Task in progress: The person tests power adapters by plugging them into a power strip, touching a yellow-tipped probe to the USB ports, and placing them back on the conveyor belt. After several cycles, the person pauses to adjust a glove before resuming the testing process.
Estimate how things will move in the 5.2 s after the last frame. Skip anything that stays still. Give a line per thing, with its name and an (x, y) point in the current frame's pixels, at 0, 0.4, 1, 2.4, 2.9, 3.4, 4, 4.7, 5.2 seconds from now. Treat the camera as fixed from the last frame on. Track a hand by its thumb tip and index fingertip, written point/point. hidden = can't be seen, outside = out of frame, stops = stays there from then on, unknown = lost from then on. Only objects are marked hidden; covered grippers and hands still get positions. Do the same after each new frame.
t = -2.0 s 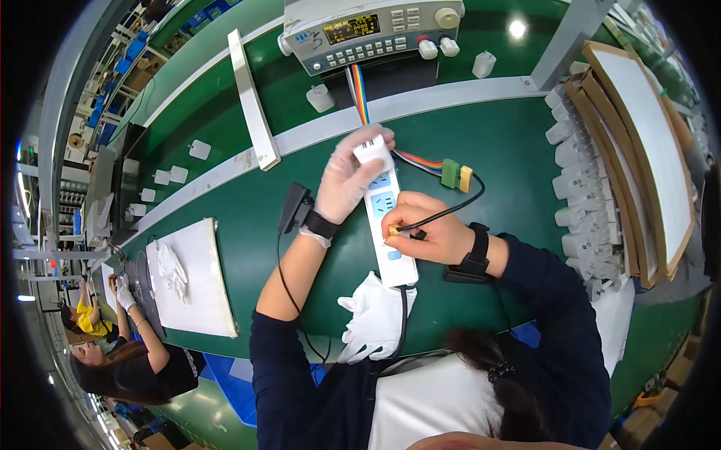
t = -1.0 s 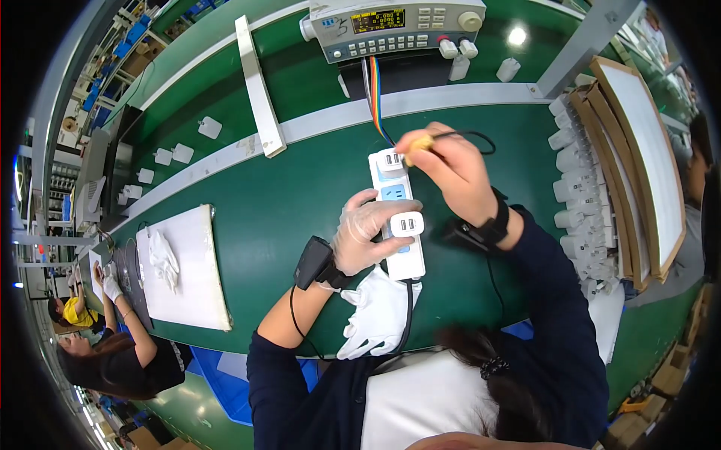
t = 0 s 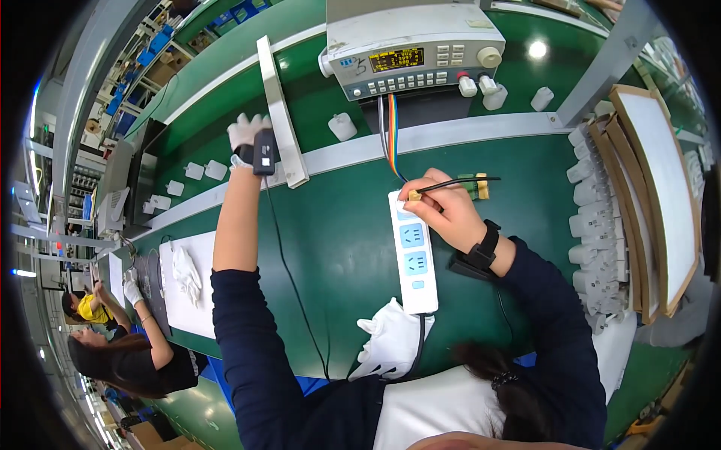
yellow-tipped test probe with black cable: (415, 195) (416, 187) (406, 186) (421, 264) (416, 264) (416, 260) (457, 230) (412, 187) (408, 200)
white USB power adapter: (281, 153) (296, 149) (419, 268) hidden hidden hidden (417, 260) (326, 129) (335, 121)
white USB power adapter: (215, 170) (215, 170) (215, 170) (215, 170) (276, 148) (414, 203) (403, 204) stops
white USB power adapter: (194, 171) (194, 171) (194, 171) (194, 171) (194, 171) (194, 171) (194, 171) (194, 171) (222, 149)
left hand: (263, 132)/(262, 120) (303, 159)/(295, 134) (410, 267)/(420, 239) (313, 121)/(306, 101) (279, 153)/(271, 136) (407, 212)/(408, 177) (419, 271)/(428, 241) (331, 133)/(319, 101) (242, 151)/(239, 143)
right hand: (409, 205)/(405, 198) (410, 197)/(407, 193) (402, 200)/(399, 193) (415, 279)/(414, 269) (410, 278)/(409, 269) (411, 275)/(410, 266) (436, 247)/(430, 244) (408, 201)/(405, 195) (403, 212)/(396, 201)

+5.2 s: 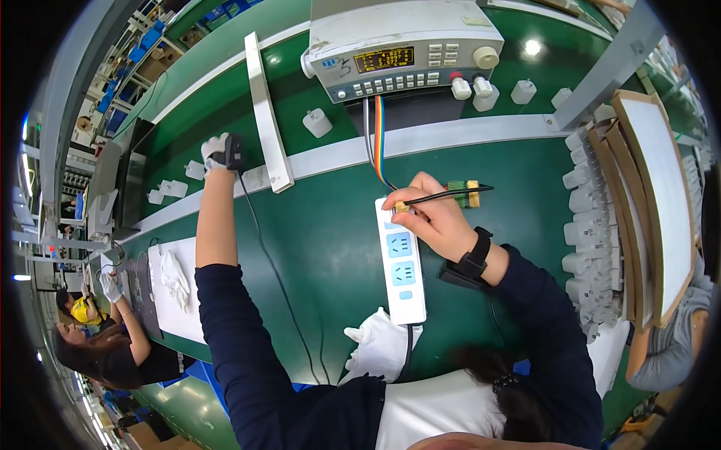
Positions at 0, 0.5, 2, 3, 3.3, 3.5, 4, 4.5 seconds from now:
yellow-tipped test probe with black cable: (401, 206) (403, 191) (419, 262) (416, 266) (412, 265) (411, 264) (432, 263) (418, 264)
white USB power adapter: (392, 215) (392, 215) (338, 139) (344, 132) stops
white USB power adapter: (214, 146) (341, 204) hidden hidden hidden hidden (404, 264) (405, 268)
white USB power adapter: (195, 170) (195, 170) (195, 170) (316, 155) (399, 197) (400, 210) stops
left hand: (234, 149)/(232, 140) (344, 214)/(337, 170) (345, 149)/(330, 116) (331, 167)/(329, 132) (403, 210)/(409, 175) (399, 217)/(408, 185) (408, 279)/(417, 248) (412, 283)/(419, 248)
right hand: (395, 218)/(388, 207) (397, 206)/(394, 200) (411, 277)/(407, 267) (409, 280)/(407, 272) (403, 280)/(402, 271) (403, 280)/(402, 270) (418, 279)/(413, 270) (411, 276)/(410, 266)

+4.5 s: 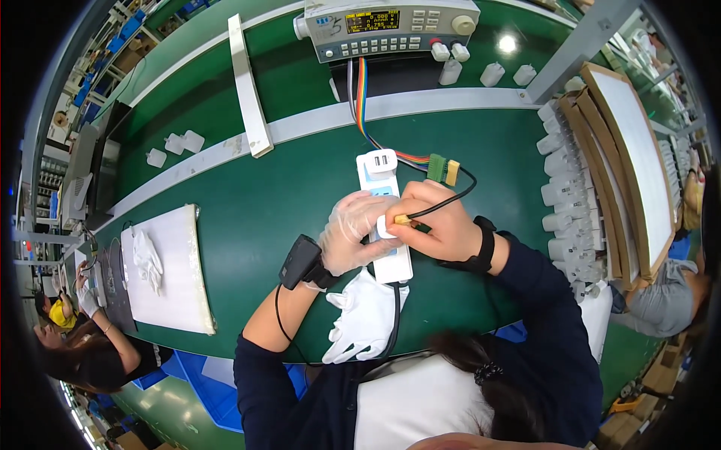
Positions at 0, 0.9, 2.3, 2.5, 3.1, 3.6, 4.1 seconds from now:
yellow-tipped test probe with black cable: (402, 218) (400, 219) (404, 143) (391, 147) (391, 158) (386, 151) (380, 150)
white USB power adapter: (388, 226) (386, 223) (399, 226) (390, 224) (304, 93) stops
white USB power adapter: (193, 142) (193, 142) (193, 142) (193, 142) (242, 132) (278, 127) (397, 223)
left hand: (394, 246)/(401, 207) (395, 242)/(398, 203) (398, 244)/(408, 209) (398, 242)/(405, 205) (267, 105)/(266, 88) (275, 152)/(272, 127) (389, 243)/(393, 210)
right hand: (396, 231)/(394, 221) (392, 234)/(391, 223) (397, 154)/(390, 153) (387, 158)/(384, 157) (383, 169)/(378, 164) (379, 162)/(378, 159) (375, 163)/(371, 159)

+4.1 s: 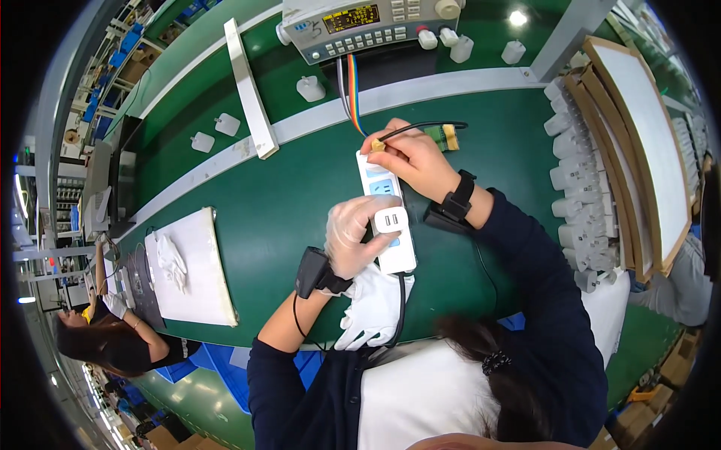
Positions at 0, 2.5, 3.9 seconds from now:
yellow-tipped test probe with black cable: (377, 144) (396, 217) (387, 148)
white USB power adapter: (391, 219) hidden (305, 98)
white USB power adapter: (228, 125) (378, 155) (375, 162)
left hand: (394, 234)/(395, 202) (383, 175)/(377, 143) (288, 106)/(287, 78)
right hand: (373, 158)/(370, 154) (389, 235)/(387, 224) (378, 160)/(374, 157)

